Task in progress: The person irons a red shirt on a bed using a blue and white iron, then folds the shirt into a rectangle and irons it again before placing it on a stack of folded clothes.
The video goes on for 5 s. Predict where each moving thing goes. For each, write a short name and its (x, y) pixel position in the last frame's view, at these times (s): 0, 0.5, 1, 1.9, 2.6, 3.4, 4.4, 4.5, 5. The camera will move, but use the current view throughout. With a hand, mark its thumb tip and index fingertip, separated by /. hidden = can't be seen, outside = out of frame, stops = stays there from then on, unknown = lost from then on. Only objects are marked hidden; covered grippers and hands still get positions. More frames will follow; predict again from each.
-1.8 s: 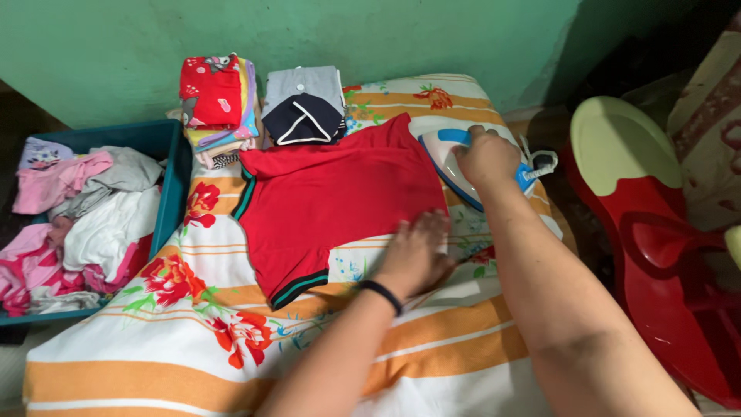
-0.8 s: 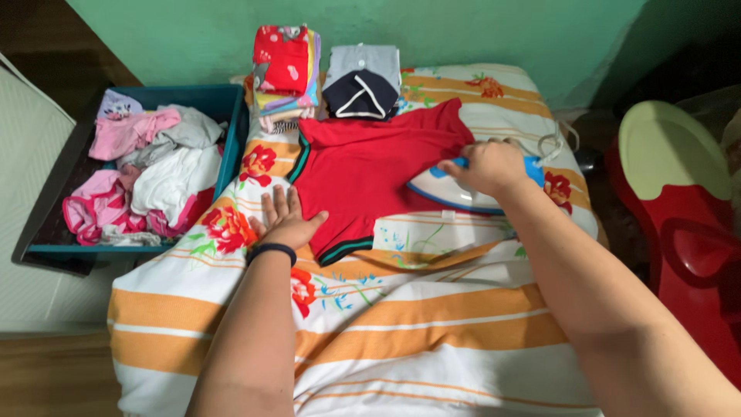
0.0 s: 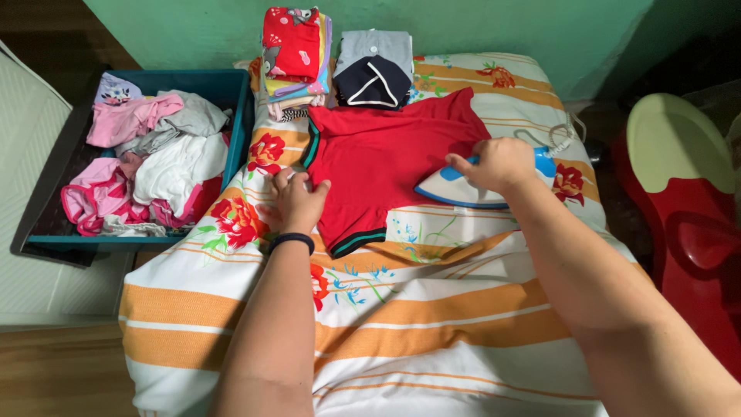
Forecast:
blue and white iron: (486, 182) (481, 184) (481, 183) (381, 217) (364, 211) (375, 217) (373, 215) (369, 220) (358, 222)
left hand: (330, 184)/(310, 178) (315, 155)/(310, 151) (421, 236)/(392, 199) (327, 222)/(316, 234) (324, 224)/(311, 226) (316, 227)/(310, 234) (323, 221)/(315, 228) stops
right hand: (448, 162)/(478, 162) (444, 159)/(474, 164) (443, 152)/(474, 161) (338, 196)/(374, 184) (320, 195)/(356, 187) (330, 202)/(366, 194) (327, 198)/(362, 190) (328, 204)/(363, 195) (321, 208)/(355, 199)

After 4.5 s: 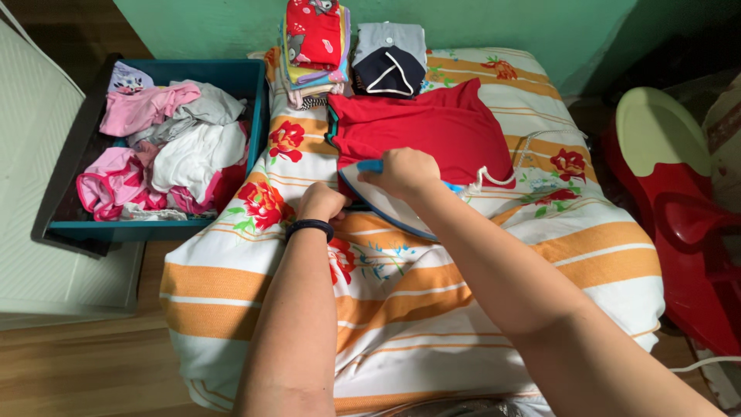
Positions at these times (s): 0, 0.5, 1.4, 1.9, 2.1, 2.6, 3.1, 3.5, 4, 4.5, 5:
blue and white iron: (397, 197) (387, 199) (401, 197) (399, 198) (384, 191) (418, 198) (419, 199) (408, 204) (388, 189) (405, 193) (412, 196)
left hand: (348, 201)/(340, 209) (347, 204)/(341, 208) (347, 212)/(340, 215) (348, 211)/(344, 216) (347, 211)/(344, 217) (335, 207)/(339, 212) (315, 202)/(315, 211) (318, 201)/(314, 200) (350, 198)/(343, 211) (346, 206)/(341, 213) (347, 207)/(341, 214)
right hand: (359, 180)/(390, 174) (353, 185)/(383, 177) (364, 179)/(397, 175) (358, 178)/(391, 174) (344, 173)/(377, 170) (375, 197)/(409, 184) (379, 203)/(410, 187) (368, 202)/(401, 189) (349, 179)/(384, 170) (364, 174)/(400, 170) (371, 175)/(406, 172)

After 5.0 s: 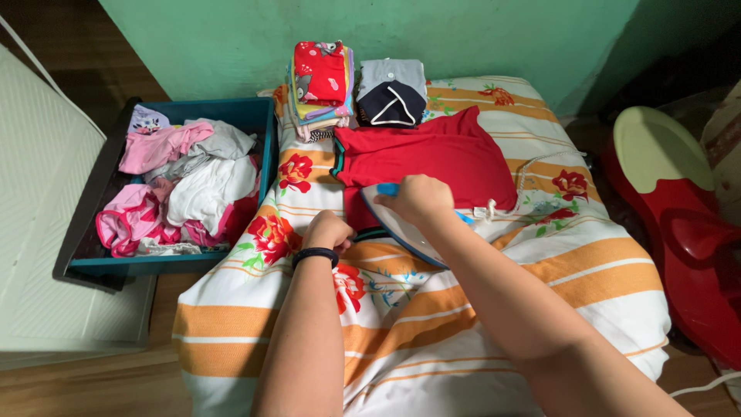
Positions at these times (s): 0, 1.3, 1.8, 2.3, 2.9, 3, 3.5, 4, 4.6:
red shirt with green trim: (419, 162) (409, 173) (410, 169) (412, 170) (408, 169) (408, 170) (404, 169) (405, 168) (402, 173)
blue and white iron: (415, 222) (520, 189) (527, 190) (525, 195) (522, 196) (519, 195) (507, 189) (509, 186) (502, 192)
left hand: (351, 234)/(345, 240) (356, 224)/(341, 239) (351, 251)/(338, 255) (366, 241)/(343, 244) (359, 219)/(334, 220) (358, 213)/(331, 208) (356, 207)/(330, 204) (348, 212)/(333, 217) (348, 204)/(334, 210)
right hand: (374, 204)/(408, 200) (479, 167)/(506, 166) (494, 182)/(515, 174) (494, 191)/(508, 176) (489, 187)/(507, 165) (483, 184)/(505, 167) (467, 180)/(501, 176) (468, 173)/(504, 171) (460, 185)/(494, 179)

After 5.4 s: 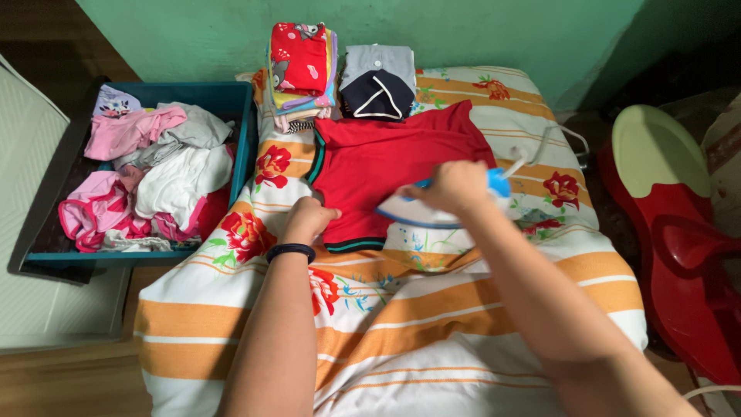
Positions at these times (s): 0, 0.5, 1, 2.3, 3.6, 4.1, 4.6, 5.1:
red shirt with green trim: (391, 166) (391, 164) (381, 168) (405, 158) (390, 171) (389, 171) (404, 176) (399, 181)
blue and white iron: (445, 203) (461, 194) (444, 180) (378, 184) (477, 189) (466, 187) (384, 167) (397, 167)
left hand: (341, 213)/(326, 219) (337, 219)/(324, 230) (336, 224)/(327, 231) (330, 225)/(323, 231) (332, 214)/(317, 226) (323, 200)/(314, 213) (325, 205)/(318, 212) (326, 209)/(319, 216)
right hand: (402, 196)/(440, 194) (419, 175)/(458, 187) (404, 153)/(444, 164) (336, 182)/(376, 171) (443, 182)/(479, 176) (431, 179)/(466, 175) (343, 160)/(383, 156) (358, 151)/(399, 156)

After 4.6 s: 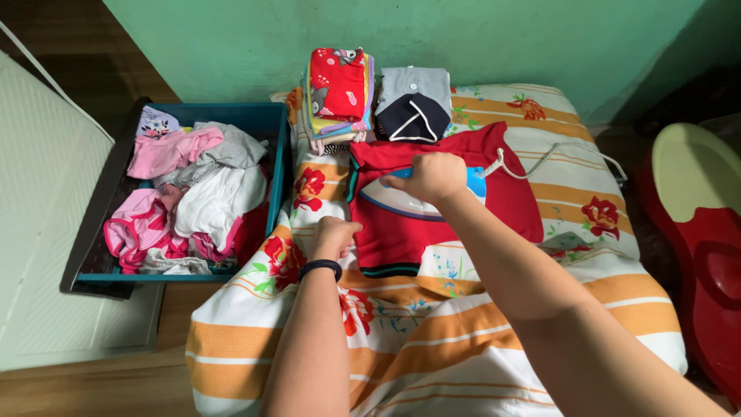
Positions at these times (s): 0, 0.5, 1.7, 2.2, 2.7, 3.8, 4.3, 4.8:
red shirt with green trim: (440, 199) (435, 203) (435, 189) (432, 182) (424, 196) (429, 192) stops
blue and white iron: (424, 192) (435, 191) (419, 217) (415, 221) (506, 209) (573, 200) (577, 183) (587, 204)
left hand: (361, 226)/(353, 233) (361, 230)/(354, 237) (344, 201)/(337, 201) (342, 200)/(341, 205) (356, 210)/(352, 222) (358, 208)/(353, 216) (360, 207)/(356, 218) (367, 215)/(355, 226)
right hand: (383, 185)/(422, 180) (398, 176)/(438, 180) (380, 221)/(416, 208) (380, 226)/(416, 212) (467, 191)/(502, 192) (539, 173)/(572, 185) (556, 138)/(576, 158) (561, 170)/(586, 181)

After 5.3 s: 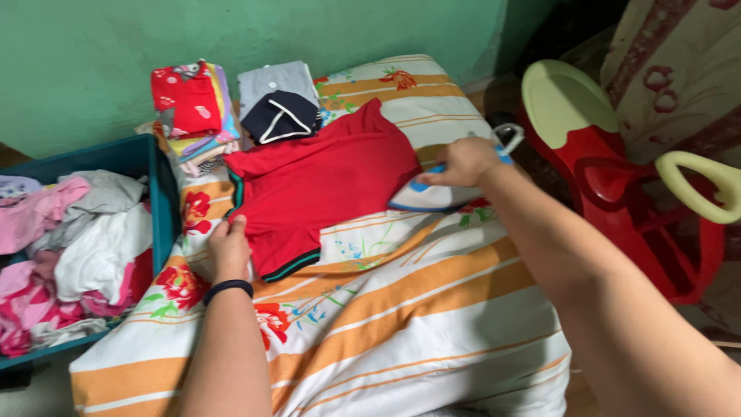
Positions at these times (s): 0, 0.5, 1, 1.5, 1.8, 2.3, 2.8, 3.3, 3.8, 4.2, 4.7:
red shirt with green trim: (320, 185) (314, 186) (315, 184) (319, 186) (320, 186) (322, 178) (315, 180) (332, 193) (337, 202) (341, 197) (341, 197)
blue and white iron: (449, 183) (433, 186) (423, 185) (432, 179) (456, 157) (452, 140) (452, 140) (452, 140) (450, 148) (453, 145) (385, 190)
left hand: (240, 216)/(241, 220) (240, 216)/(242, 223) (242, 216)/(246, 228) (246, 218)/(247, 231) (249, 220)/(247, 234) (260, 227)/(251, 237) (252, 225)/(242, 226) (265, 275)/(265, 274) (313, 246)/(297, 240) (354, 230)/(341, 201) (327, 215)/(310, 192)
right hand: (422, 183)/(449, 171) (407, 188)/(433, 173) (395, 187)/(415, 167) (402, 180)/(427, 163) (424, 131)/(456, 140) (405, 154)/(409, 151) (412, 203)/(419, 190) (446, 218)/(449, 207) (445, 128)/(453, 108) (439, 123)/(455, 111) (358, 195)/(385, 174)

